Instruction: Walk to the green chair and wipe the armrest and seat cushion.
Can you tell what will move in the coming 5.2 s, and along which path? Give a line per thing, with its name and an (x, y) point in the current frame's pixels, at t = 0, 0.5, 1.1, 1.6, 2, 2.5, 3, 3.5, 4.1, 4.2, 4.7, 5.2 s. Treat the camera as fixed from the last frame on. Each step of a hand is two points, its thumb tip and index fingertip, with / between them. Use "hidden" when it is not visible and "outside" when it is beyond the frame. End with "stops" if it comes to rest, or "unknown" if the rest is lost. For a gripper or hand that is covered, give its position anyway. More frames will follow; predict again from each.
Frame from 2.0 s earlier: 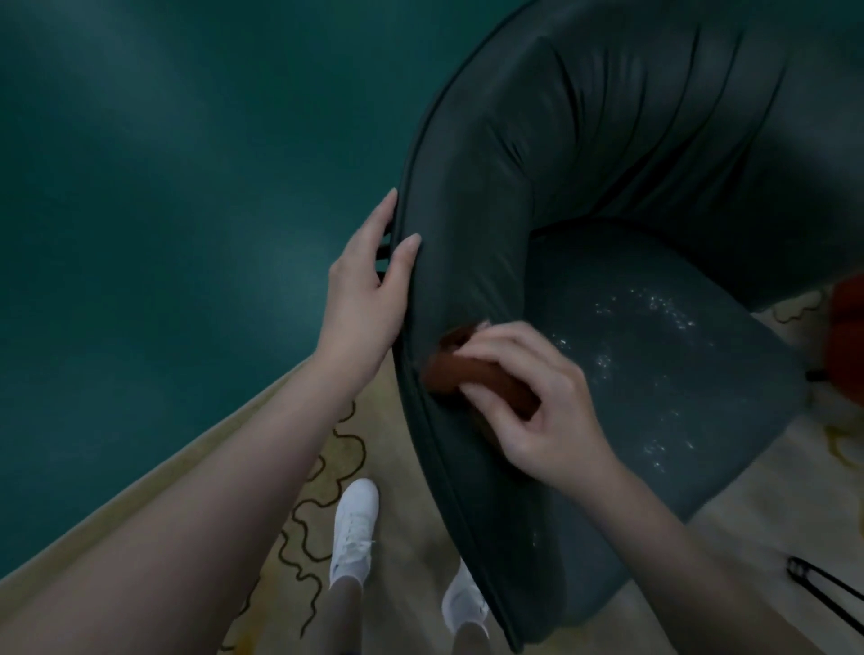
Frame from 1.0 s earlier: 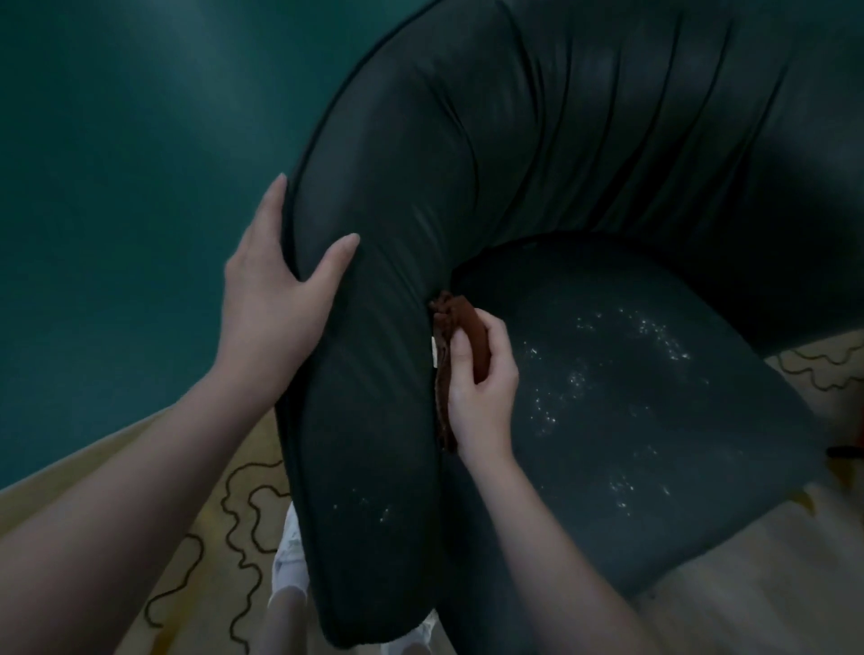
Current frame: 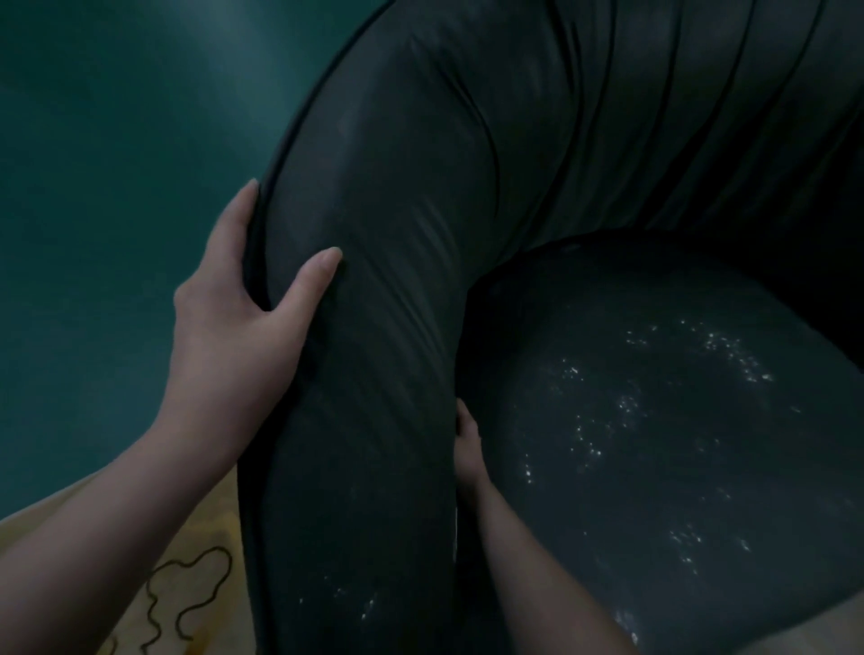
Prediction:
folded brown cloth: (467, 399) (469, 405) (394, 386) (371, 406) (360, 438) (349, 494) (416, 518) (487, 490) (465, 488) (462, 490) (469, 529) (473, 575)
left hand: (326, 247)/(248, 170) (329, 247)/(252, 174) (326, 245)/(251, 175) (309, 257)/(248, 190) (297, 301)/(244, 232) (298, 311)/(245, 242) (310, 403)/(233, 326) (305, 416)/(238, 347) (302, 417)/(244, 351) (299, 419)/(244, 350) (302, 417)/(239, 352) (301, 421)/(234, 347)
right hand: (424, 411)/(426, 398) (452, 379)/(440, 373) (386, 360)/(390, 331) (357, 390)/(358, 356) (345, 418)/(344, 384) (333, 473)/(332, 442) (409, 480)/(402, 451) (474, 454)/(465, 437) (444, 468)/(439, 463) (443, 472)/(439, 466) (458, 500)/(446, 488) (473, 531)/(467, 505)

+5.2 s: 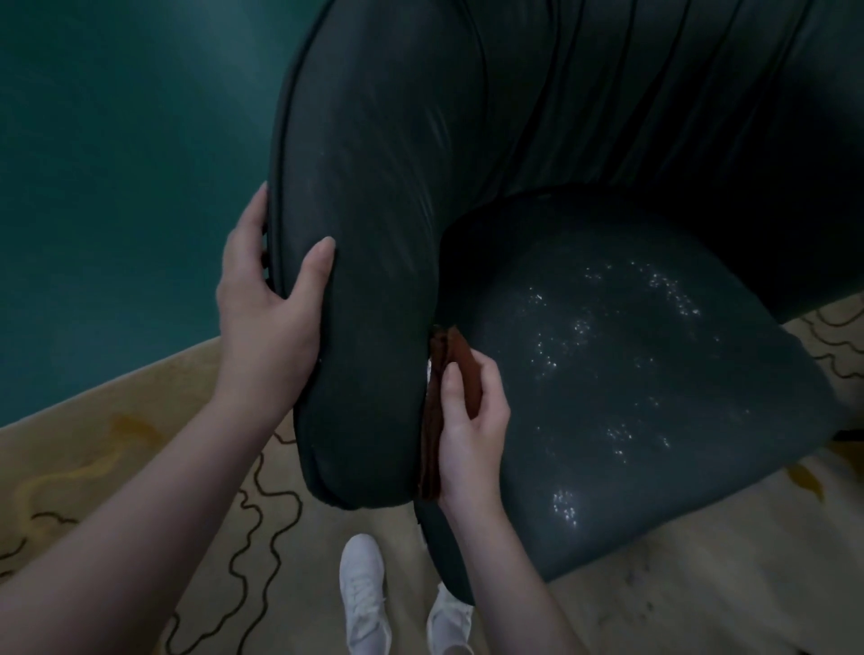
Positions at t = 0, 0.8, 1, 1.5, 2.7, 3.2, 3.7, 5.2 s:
folded brown cloth: (447, 398) (439, 355) (395, 406) (350, 388) (448, 427) (435, 462) (431, 480) (637, 519)
left hand: (323, 237)/(267, 184) (321, 231)/(269, 180) (299, 236)/(269, 190) (284, 293)/(275, 236) (308, 344)/(268, 302) (304, 349)/(268, 302) (306, 350)/(271, 304) (467, 593)/(423, 541)
right hand: (449, 363)/(445, 349) (424, 326)/(439, 308) (386, 375)/(389, 357) (342, 371)/(329, 343) (443, 404)/(438, 389) (436, 434)/(427, 422) (451, 440)/(446, 422) (626, 480)/(622, 464)

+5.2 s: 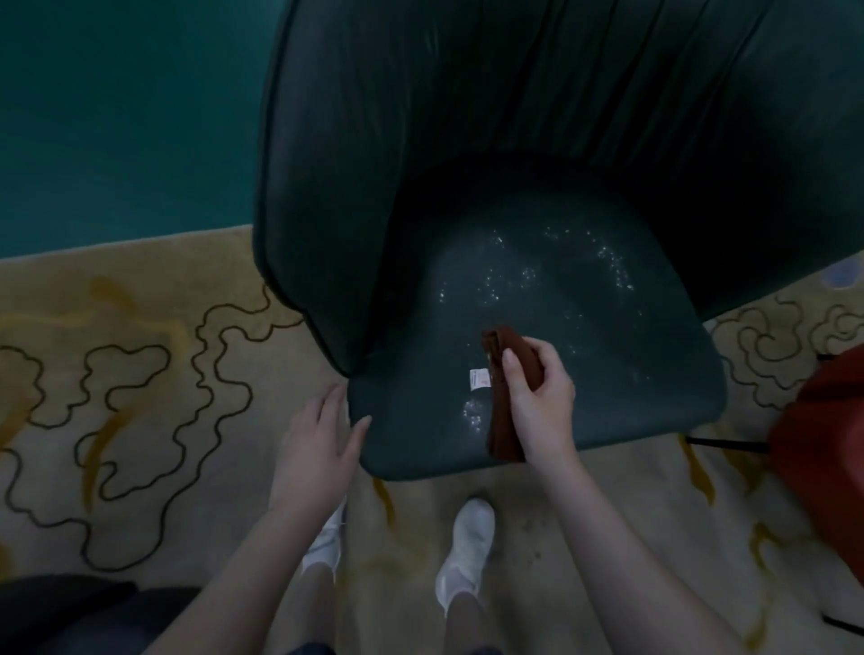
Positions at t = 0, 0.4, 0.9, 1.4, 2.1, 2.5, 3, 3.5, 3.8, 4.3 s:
folded brown cloth: (510, 385) (588, 398) (548, 380) (553, 351) (414, 361) (419, 386) (435, 334) (445, 332) (436, 276) (442, 324)
left hand: (365, 415)/(341, 379) (453, 433)/(416, 402) (427, 395)/(388, 374) (440, 413)/(393, 407) (422, 436)/(374, 442) (424, 438)/(380, 444) (424, 404)/(376, 401) (422, 378)/(378, 370) stops
right hand: (509, 353)/(511, 343) (579, 369)/(581, 361) (535, 355)/(538, 349) (537, 335)/(532, 324) (404, 362)/(390, 350) (430, 388)/(418, 384) (442, 338)/(430, 331) (454, 338)/(441, 329) (426, 260)/(421, 242) (458, 328)/(439, 322)

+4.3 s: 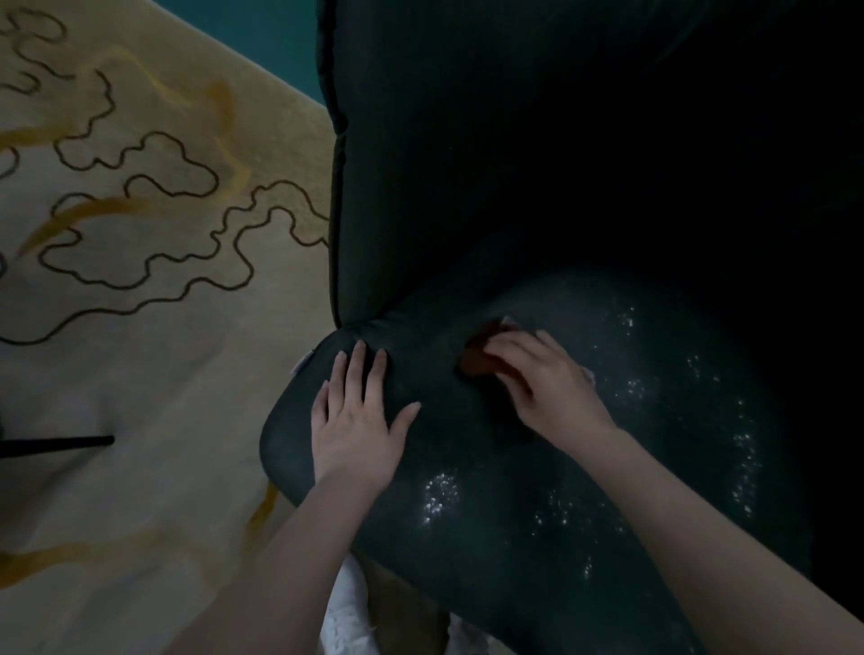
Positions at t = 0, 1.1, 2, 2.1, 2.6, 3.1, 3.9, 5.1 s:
folded brown cloth: (491, 357) (561, 316) (648, 266) (640, 247) (597, 275) (562, 233) (650, 333) (661, 254)
left hand: (413, 393)/(375, 342) (515, 333)/(488, 287) (528, 296)/(513, 250) (531, 293)/(515, 250) (529, 294)/(514, 251) (533, 292)/(513, 254) (591, 293)/(581, 248) (595, 298)/(573, 262)
right hand: (504, 377)/(488, 351) (561, 330)/(554, 306) (653, 250)/(662, 231) (643, 235)/(651, 221) (591, 269)/(582, 252) (560, 222)/(551, 206) (645, 342)/(646, 317) (664, 243)/(659, 228)

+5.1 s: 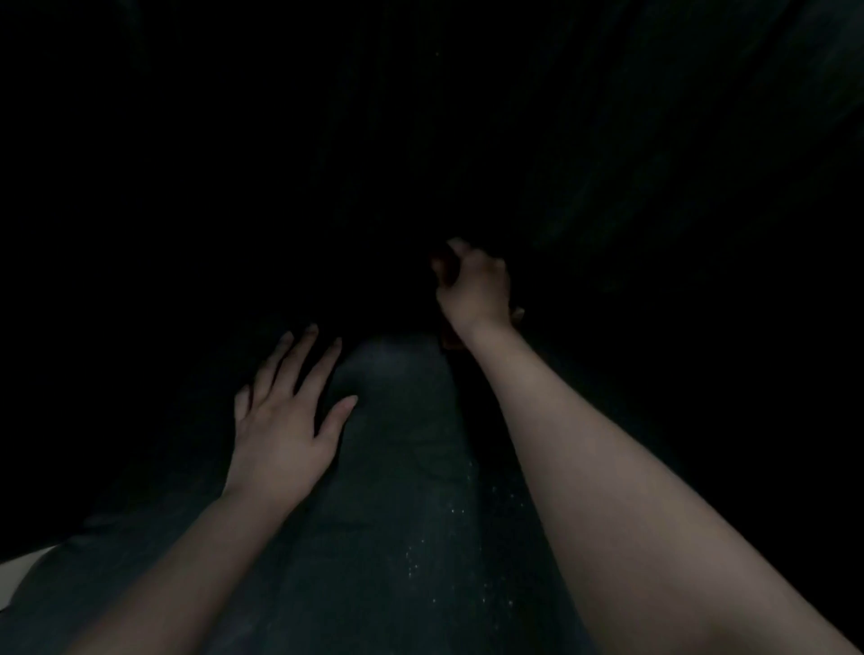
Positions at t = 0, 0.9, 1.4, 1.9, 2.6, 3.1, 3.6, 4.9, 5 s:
folded brown cloth: (452, 281) (405, 397) (441, 408) (407, 431) (306, 539) (337, 509) (346, 551) (233, 644) outside
left hand: (351, 395)/(335, 341) (351, 396)/(334, 334) (304, 473)/(289, 412) (267, 560)/(252, 494) (199, 624)/(193, 544) (153, 652)/(140, 591) outside/(106, 645) outside outside
right hand: (446, 270)/(441, 249) (402, 407)/(392, 382) (439, 419)/(434, 391) (408, 443)/(406, 411) (304, 566)/(292, 534) (332, 514)/(334, 480) (343, 555)/(336, 520) outside/(218, 628) outside

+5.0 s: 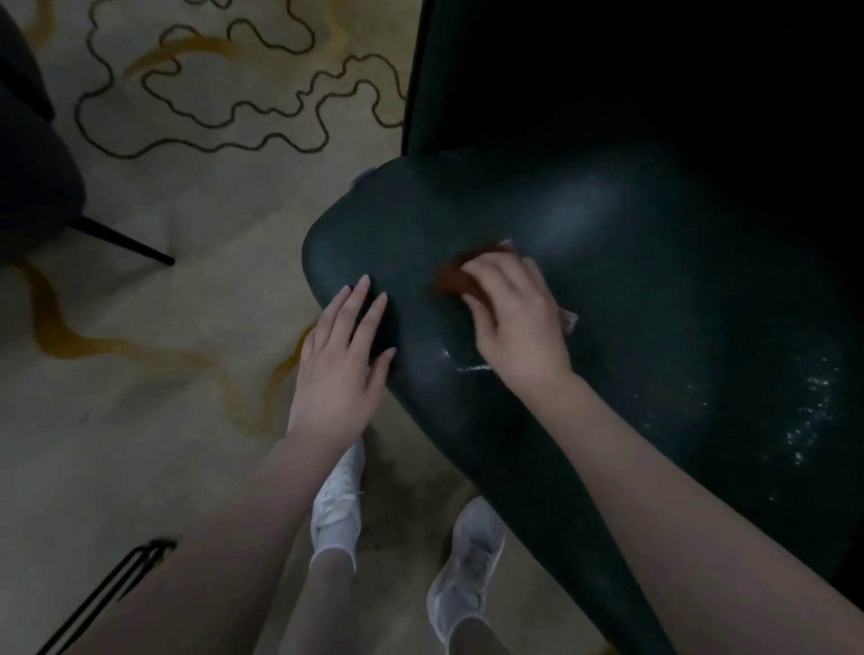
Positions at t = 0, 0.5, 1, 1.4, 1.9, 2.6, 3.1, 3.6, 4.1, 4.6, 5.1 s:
folded brown cloth: (478, 284) (524, 314) (579, 343) (558, 420) (529, 442) (625, 449) (645, 460) (676, 429) (734, 453) (743, 456) (780, 383)
left hand: (385, 345)/(375, 296) (385, 361)/(372, 308) (434, 363)/(429, 311) (477, 359)/(470, 305) (479, 359)/(471, 304) (513, 406)/(507, 348) (583, 409)/(582, 352) (603, 401)/(595, 348) (698, 398)/(695, 345) (694, 399)/(690, 346) (702, 392)/(694, 338)
right hand: (476, 295)/(470, 271) (526, 325)/(520, 298) (575, 365)/(569, 334) (560, 447)/(544, 420) (523, 481)/(497, 458) (621, 472)/(614, 440) (641, 471)/(636, 445) (664, 441)/(671, 414) (720, 462)/(737, 438) (735, 464)/(744, 440) (772, 388)/(784, 367)

